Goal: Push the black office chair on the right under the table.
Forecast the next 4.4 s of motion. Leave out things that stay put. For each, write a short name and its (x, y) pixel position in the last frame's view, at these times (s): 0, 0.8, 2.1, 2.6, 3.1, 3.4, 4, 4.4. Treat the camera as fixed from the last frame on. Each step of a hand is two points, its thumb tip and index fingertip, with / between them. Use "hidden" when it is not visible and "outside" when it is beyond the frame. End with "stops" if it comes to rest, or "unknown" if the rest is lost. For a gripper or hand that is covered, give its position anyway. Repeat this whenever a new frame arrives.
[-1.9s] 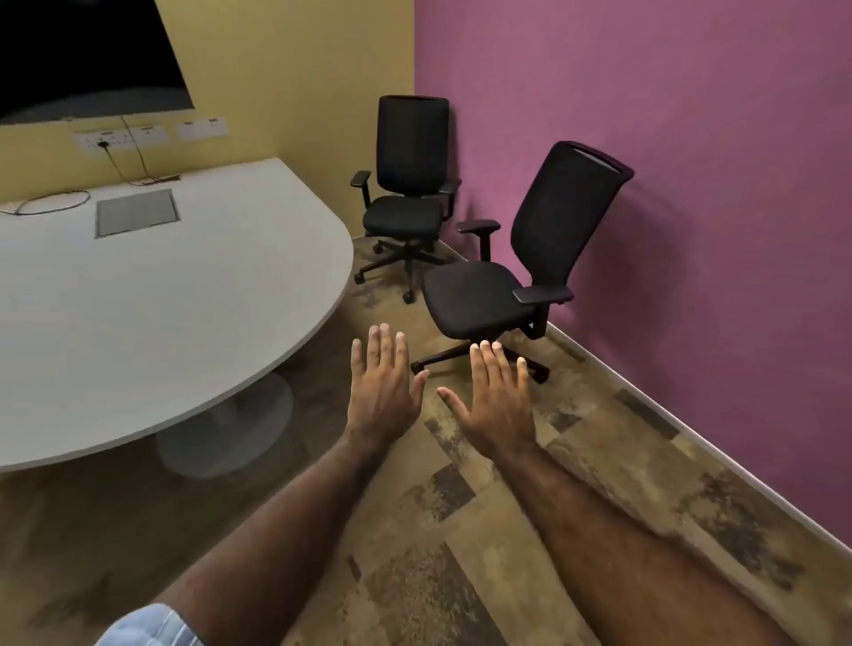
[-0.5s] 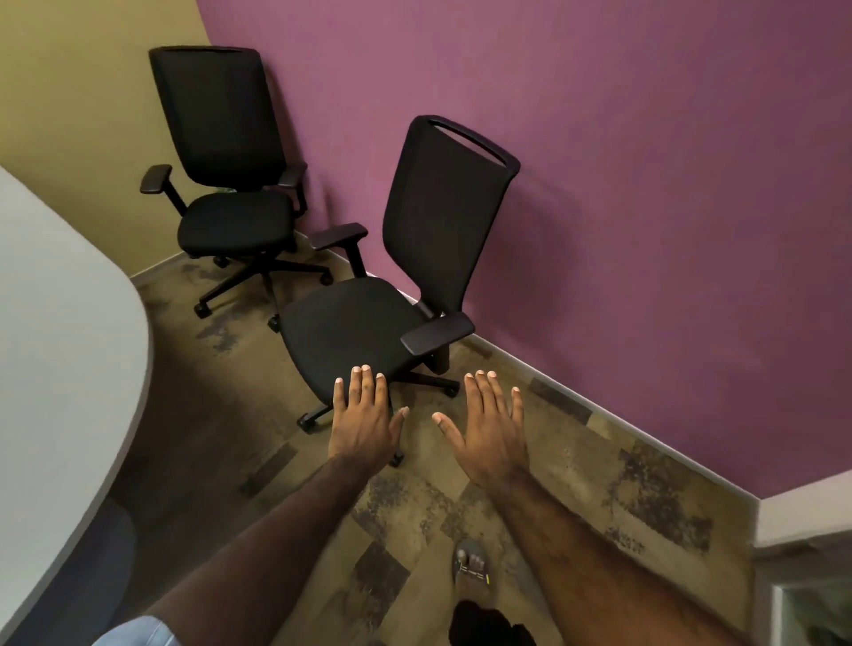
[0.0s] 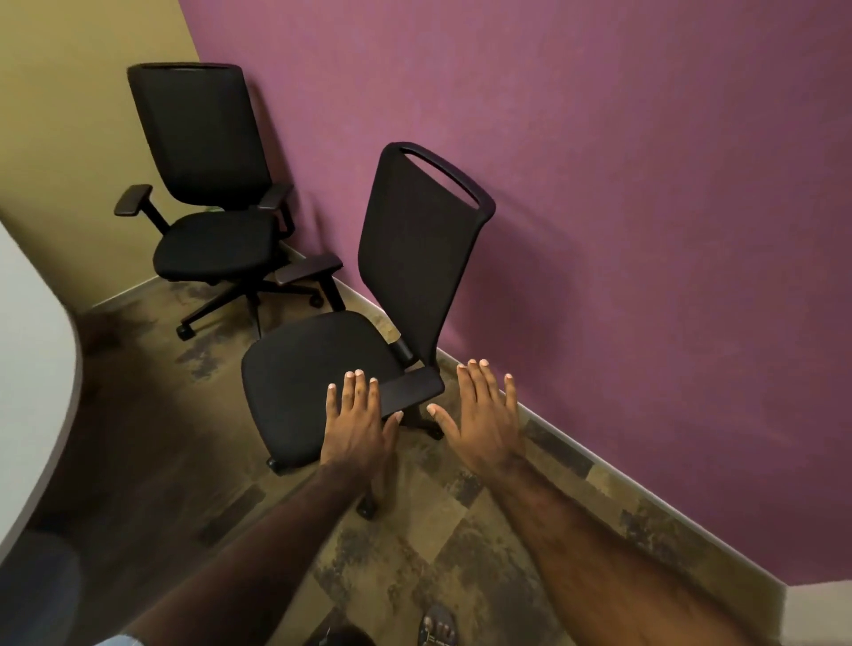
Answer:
black office chair: (386, 326) (386, 326) (373, 322) (349, 338) (291, 366) (272, 397) (242, 415) (227, 415)
left hand: (397, 408)/(369, 374) (432, 267)/(411, 251) (482, 190)/(442, 177) (461, 199)/(432, 201) (409, 230)/(394, 239) (374, 254)/(361, 263) (300, 285)/(260, 270) (259, 291)/(211, 270)
right hand: (434, 403)/(464, 366) (439, 237)/(455, 216) (426, 153)/(412, 163) (404, 162)/(388, 173) (337, 206)/(346, 225) (314, 232)/(323, 248) (252, 243)/(251, 259) (251, 226)/(207, 241)

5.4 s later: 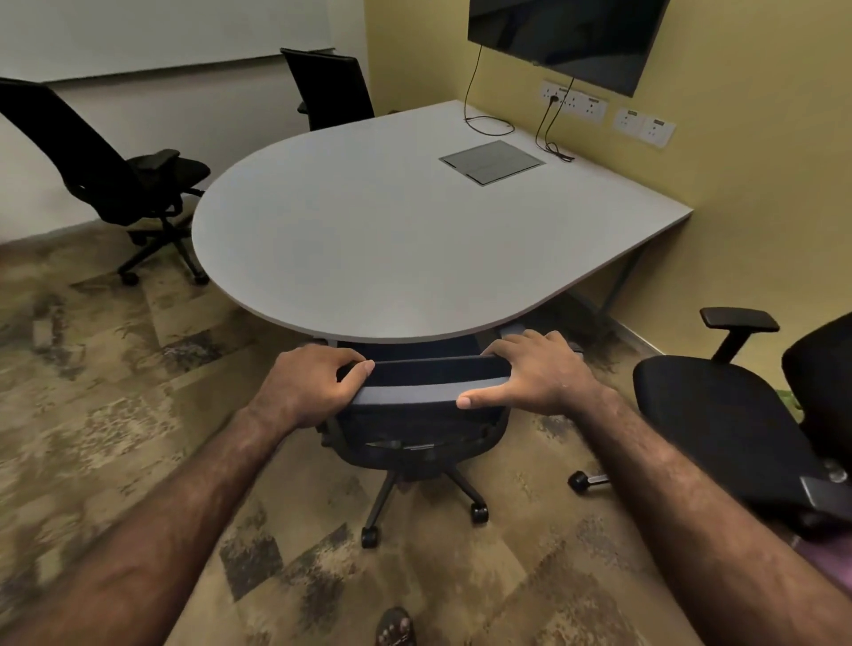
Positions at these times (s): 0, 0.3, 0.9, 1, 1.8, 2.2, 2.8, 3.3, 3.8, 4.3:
black office chair: (417, 420) (417, 410) (413, 395) (410, 396) (411, 387) (410, 378) (449, 362) (493, 344) (508, 334) (517, 336)
left hand: (369, 359)/(369, 361) (373, 349)/(372, 354) (372, 339)/(369, 343) (383, 340)/(375, 347) (373, 335)/(370, 341) (371, 301)/(364, 319) (443, 281)/(431, 304) (492, 282)/(485, 297) (514, 270)/(502, 289) (508, 256)/(489, 284)
right hand: (459, 392)/(482, 360) (462, 379)/(483, 350) (449, 368)/(474, 342) (443, 370)/(471, 346) (431, 371)/(461, 350) (438, 343)/(470, 328) (505, 305)/(522, 299) (555, 282)/(553, 278) (573, 272)/(563, 270) (566, 280)/(562, 275)

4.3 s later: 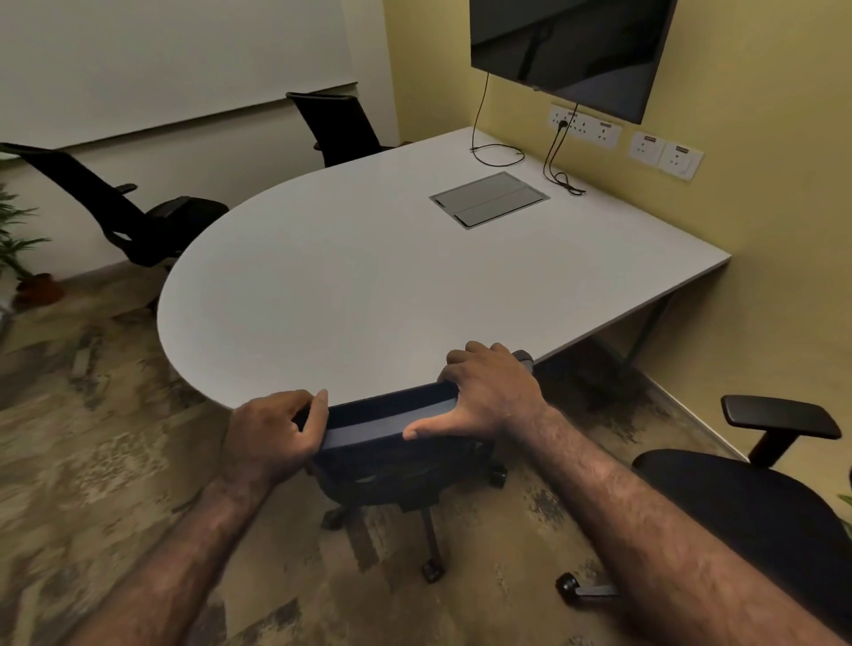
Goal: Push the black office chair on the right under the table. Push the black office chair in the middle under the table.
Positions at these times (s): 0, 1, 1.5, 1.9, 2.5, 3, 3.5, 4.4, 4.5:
black office chair: (399, 459) (396, 477) (624, 422) stops
black office chair: (759, 519) (759, 519) (759, 519) (759, 519) (759, 519) outside outside (834, 551) (836, 549)
left hand: (323, 394)/(316, 420) (439, 403)/(437, 406) (621, 402)/(613, 403) outside outside outside outside outside outside
right hand: (407, 425)/(446, 393) (472, 420)/(500, 375) (653, 431)/(677, 395) outside outside outside outside outside outside

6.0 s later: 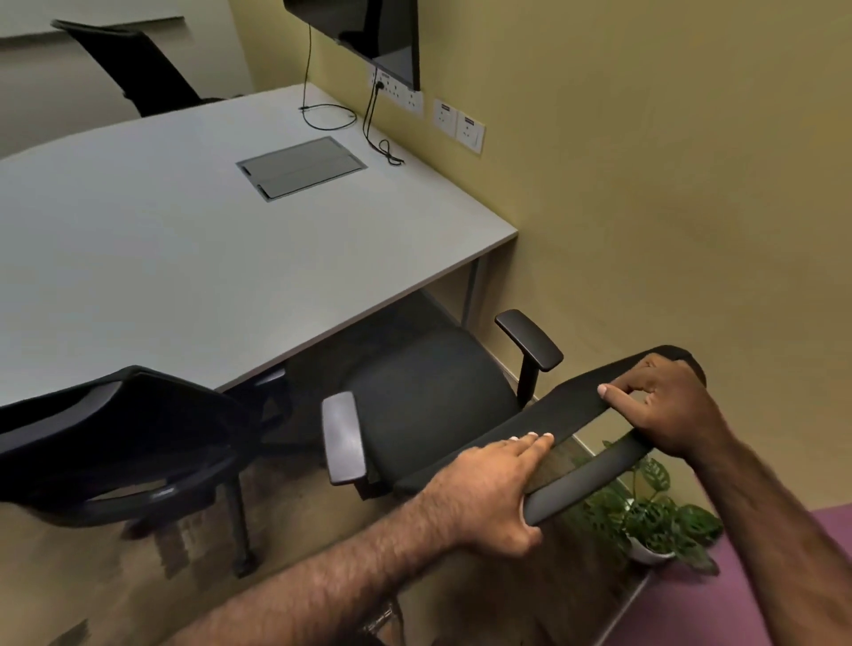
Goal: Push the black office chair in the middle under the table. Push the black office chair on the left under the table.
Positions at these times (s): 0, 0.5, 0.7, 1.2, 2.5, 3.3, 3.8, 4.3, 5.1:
black office chair: (486, 426) (454, 360) (449, 340) (471, 287) (451, 266) (442, 271) (414, 284) (414, 284) hidden
left hand: (542, 522)/(549, 422) (506, 415)/(508, 340) (505, 389)/(506, 318) (490, 328)/(486, 270) (411, 281)/(412, 240) (420, 250)/(380, 230) (152, 266)/(90, 249) outside outside
right hand: (603, 385)/(608, 400) (561, 314)/(571, 327) (550, 288)/(560, 301) (526, 235)/(538, 260) (462, 198)/(468, 221) (413, 217)/(420, 215) (184, 260)/(206, 241) outside outside

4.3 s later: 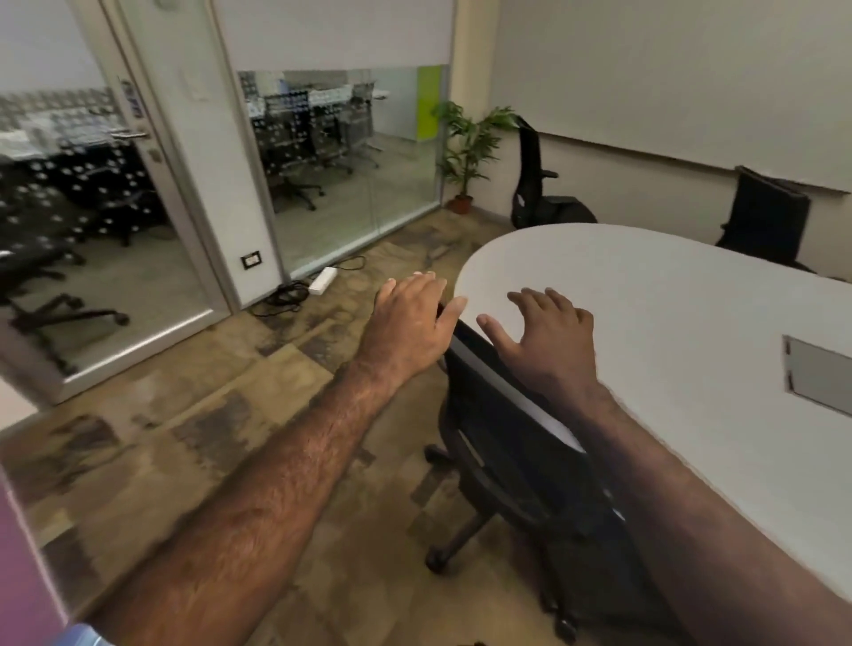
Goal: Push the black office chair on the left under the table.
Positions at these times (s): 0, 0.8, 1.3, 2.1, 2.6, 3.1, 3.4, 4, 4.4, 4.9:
left hand: (458, 296)/(441, 282) (372, 200)/(366, 196) (363, 187)/(358, 181) (417, 163)/(417, 158) (464, 150)/(466, 146) (506, 147)/(510, 144) (533, 147)/(538, 145) (597, 148)/(603, 146) (638, 146)/(646, 144) (694, 146)/(704, 144)
right hand: (486, 313)/(511, 296) (390, 203)/(415, 206) (374, 194)/(399, 192) (426, 167)/(447, 173) (467, 155)/(488, 161) (508, 149)/(528, 155) (535, 145)/(555, 153) (597, 149)/(616, 157) (634, 145)/(654, 154) (692, 143)/(714, 151)

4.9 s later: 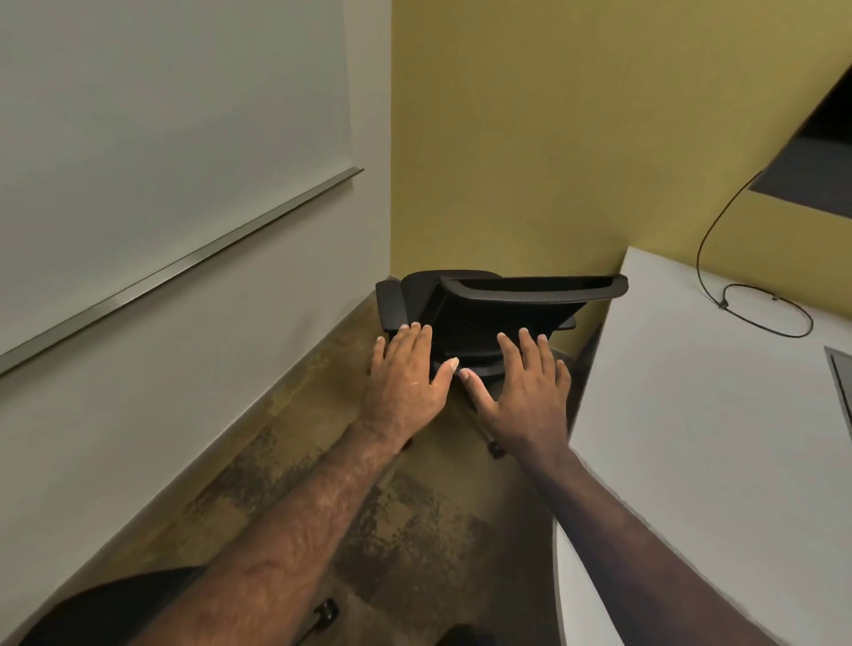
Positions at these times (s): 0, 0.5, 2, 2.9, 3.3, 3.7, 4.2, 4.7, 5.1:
black office chair: (486, 320) (486, 320) (441, 294) (456, 278) (471, 274) (493, 275) (515, 272) stops
left hand: (451, 358)/(424, 322) (503, 283)/(476, 255) (397, 248)/(404, 242) (405, 209)/(415, 213) (422, 189)/(428, 196) (452, 191)/(457, 196) (479, 184)/(485, 191) (485, 190)/(491, 196) (495, 196)/(501, 203)
right hand: (468, 368)/(503, 331) (507, 273)/(535, 262) (431, 240)/(446, 284) (412, 216)/(442, 259) (413, 215)/(448, 249) (442, 210)/(469, 248) (459, 199)/(484, 238) (462, 201)/(491, 237) (471, 204)/(504, 233)

